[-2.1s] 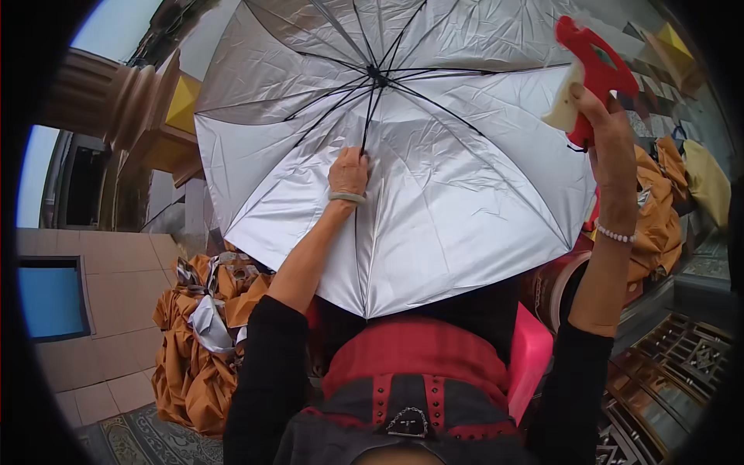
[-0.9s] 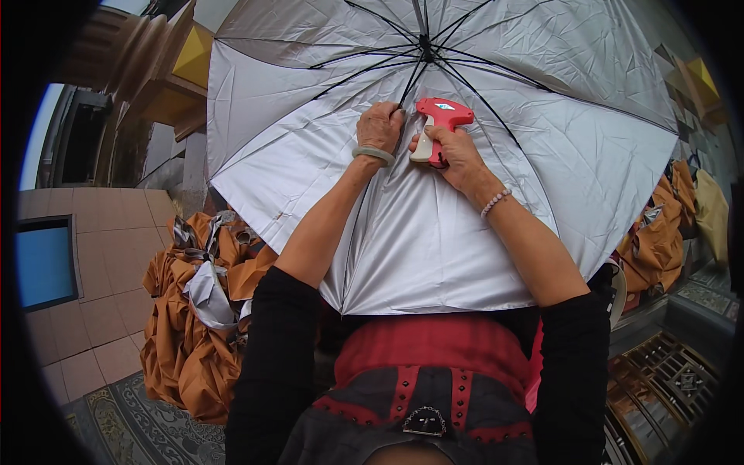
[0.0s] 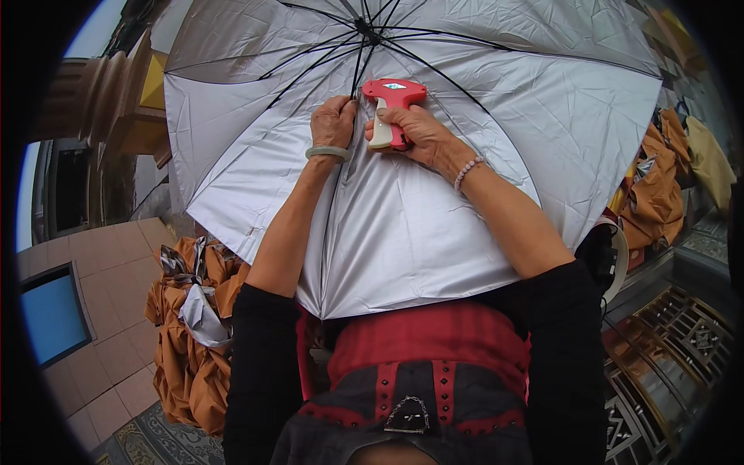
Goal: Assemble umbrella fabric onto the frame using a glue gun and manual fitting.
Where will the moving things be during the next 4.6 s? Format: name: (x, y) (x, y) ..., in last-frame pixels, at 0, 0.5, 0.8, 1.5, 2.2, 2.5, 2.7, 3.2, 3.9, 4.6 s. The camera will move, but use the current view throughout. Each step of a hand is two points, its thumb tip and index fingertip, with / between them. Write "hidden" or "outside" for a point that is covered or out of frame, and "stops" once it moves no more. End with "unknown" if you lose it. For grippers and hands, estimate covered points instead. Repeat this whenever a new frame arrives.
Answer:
open silver umbrella: (371, 36) (369, 36) (367, 34) (366, 21) (371, 35) (377, 31) (376, 32) (378, 33) (371, 33) (368, 33)
red tagging gun with white trigger: (394, 102) (389, 100) (404, 101) (427, 101) (446, 91) (400, 90) (402, 95) (400, 104) (397, 101) (392, 98)
left hand: (354, 103)/(353, 101) (357, 103)/(359, 102) (356, 103)/(355, 103) (379, 79)/(363, 69) (362, 116)/(364, 107) (366, 100)/(363, 102) (366, 104)/(364, 104) (367, 107)/(366, 103) (359, 104)/(362, 103) (360, 106)/(364, 104)
right hand: (380, 110)/(375, 111) (373, 115)/(369, 111) (394, 120)/(389, 119) (409, 108)/(405, 109) (431, 101)/(428, 98) (379, 99)/(382, 100) (381, 105)/(381, 108) (381, 113)/(381, 112) (385, 103)/(374, 107) (380, 111)/(375, 112)

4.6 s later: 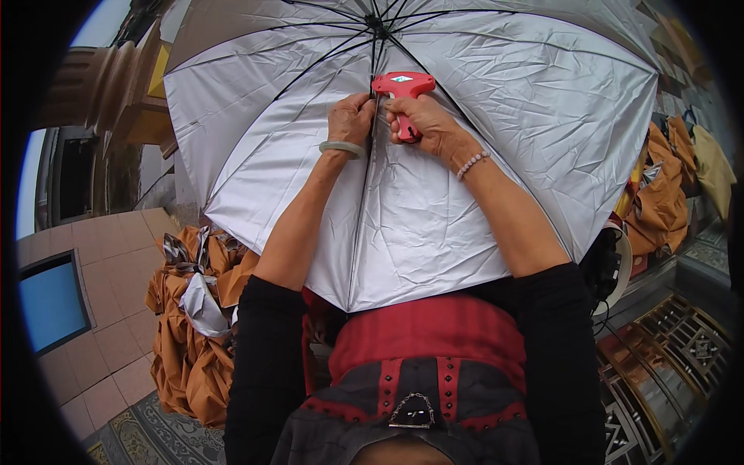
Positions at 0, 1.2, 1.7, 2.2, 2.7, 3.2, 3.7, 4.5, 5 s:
open silver umbrella: (379, 30) (397, 31) (396, 29) (397, 28) (395, 27) (393, 29) (396, 27) (386, 18) (385, 39)
red tagging gun with white trigger: (402, 94) (433, 94) (415, 95) (415, 96) (414, 97) (410, 94) (481, 59) (461, 92) (460, 89)
left hand: (370, 101)/(374, 100) (370, 97)/(368, 93) (375, 93)/(373, 87) (377, 94)/(377, 93) (377, 95)/(377, 93) (379, 97)/(381, 95) (377, 91)/(374, 91) (389, 114)/(379, 98) (370, 99)/(369, 96)
right hand: (390, 107)/(384, 108) (416, 103)/(414, 104) (393, 103)/(394, 106) (403, 97)/(391, 99) (401, 101)/(390, 105) (396, 102)/(389, 104) (468, 69)/(459, 69) (448, 102)/(444, 100) (446, 98)/(441, 96)

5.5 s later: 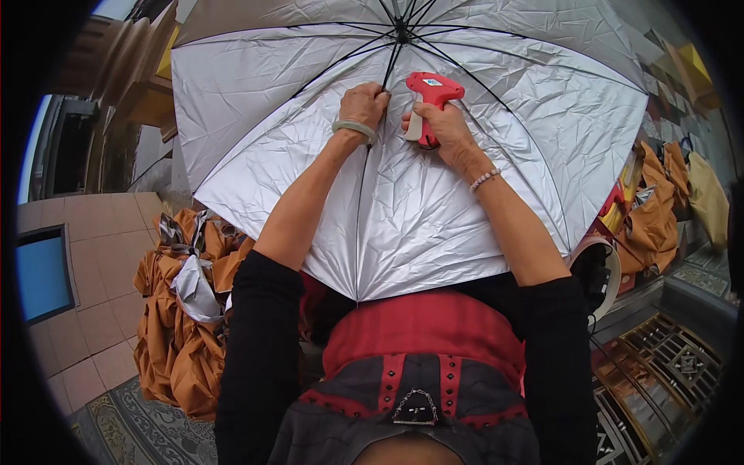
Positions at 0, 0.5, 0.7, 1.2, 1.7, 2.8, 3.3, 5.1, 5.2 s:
red tagging gun with white trigger: (432, 98) (414, 99) (419, 99) (426, 97) (416, 103) (414, 97) (447, 89) (423, 98) (424, 98)
right hand: (416, 105)/(414, 106) (398, 107)/(393, 108) (405, 101)/(395, 101) (409, 102)/(404, 102) (408, 106)/(396, 107) (402, 100)/(392, 102) (441, 102)/(429, 103) (408, 105)/(404, 108) (407, 106)/(404, 108)

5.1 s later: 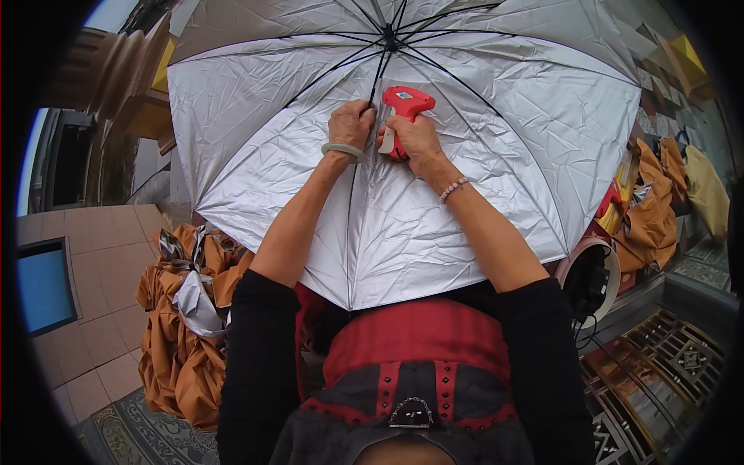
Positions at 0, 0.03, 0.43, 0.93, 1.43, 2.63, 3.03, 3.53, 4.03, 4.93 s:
red tagging gun with white trigger: (406, 110) (406, 111) (409, 111) (407, 109) (406, 105) (467, 101) (424, 101) (410, 104) stops
right hand: (390, 118)/(387, 121) (389, 120)/(387, 121) (399, 113)/(388, 115) (395, 112)/(386, 113) (393, 113)/(386, 114) (453, 112)/(450, 108) (411, 112)/(408, 112) (392, 113)/(388, 113) (399, 108)/(388, 108) (399, 111)/(388, 111)

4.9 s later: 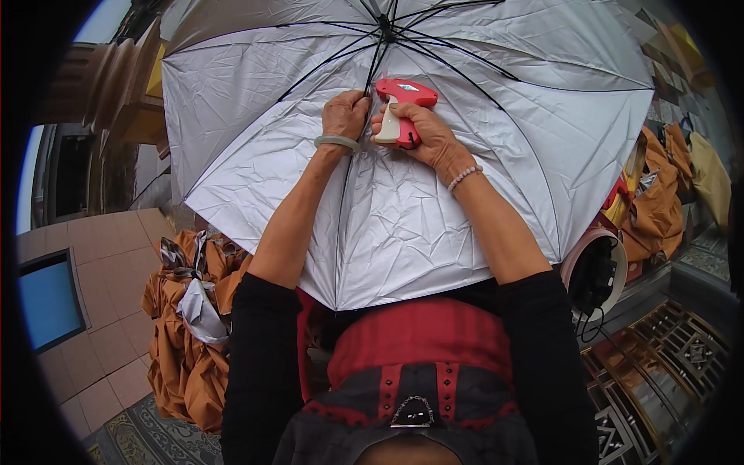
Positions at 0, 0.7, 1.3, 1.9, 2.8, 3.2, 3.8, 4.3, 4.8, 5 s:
red tagging gun with white trigger: (403, 102) (408, 97) (460, 95) (490, 80) (411, 109) (412, 112) (409, 109) (404, 105) (452, 88) (464, 79)
left hand: (365, 98)/(366, 97) (366, 103)/(365, 100) (353, 81)/(345, 72) (365, 121)/(368, 102) (374, 104)/(373, 101) (374, 105)/(374, 100) (373, 106)/(378, 102) (374, 107)/(379, 104) (367, 107)/(365, 104) (340, 90)/(335, 86)
right hand: (393, 107)/(382, 108) (401, 109)/(393, 110) (446, 104)/(438, 100) (475, 88)/(464, 82) (391, 116)/(390, 116) (396, 115)/(389, 116) (395, 114)/(386, 116) (390, 115)/(383, 114) (442, 101)/(430, 101) (449, 93)/(442, 89)

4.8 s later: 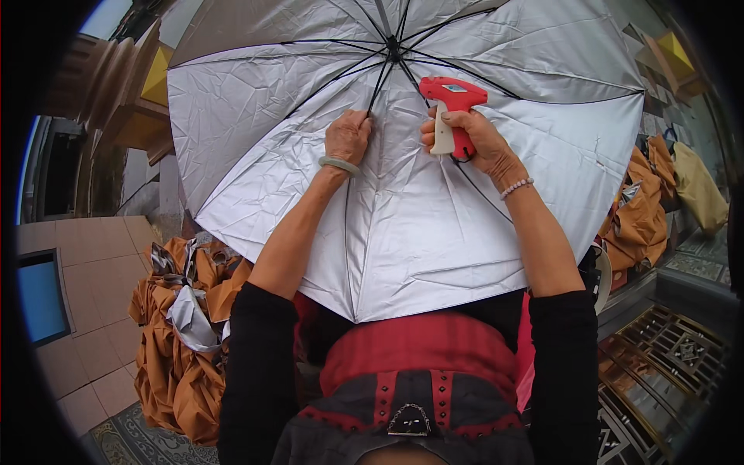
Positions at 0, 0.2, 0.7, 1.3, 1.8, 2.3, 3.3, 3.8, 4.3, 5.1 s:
open silver umbrella: (394, 52) (391, 53) (400, 50) (401, 48) (398, 48) (396, 49) (367, 47) stops
red tagging gun with white trigger: (453, 103) (464, 97) (428, 112) (423, 117) (418, 115) (414, 111) (579, 66) (594, 169) (581, 174) (581, 174)
red tagging gun with white trigger: hidden hidden hidden hidden hidden hidden hidden (598, 189) (584, 184) (623, 177)
left hand: (368, 119)/(366, 117) (343, 101)/(338, 98) (372, 115)/(370, 110) (378, 117)/(377, 114) (377, 118)/(380, 118) (379, 121)/(383, 119) (374, 162)/(364, 162) (367, 157)/(356, 160) (361, 160)/(349, 164) (368, 162)/(356, 161)
right hand: (444, 116)/(432, 115) (450, 109)/(442, 105) (409, 122)/(406, 122) (407, 121)/(399, 124) (403, 123)/(392, 126) (399, 122)/(391, 124) (551, 67)/(546, 58) (577, 160)/(577, 171) (559, 172)/(562, 180) (610, 172)/(617, 180)

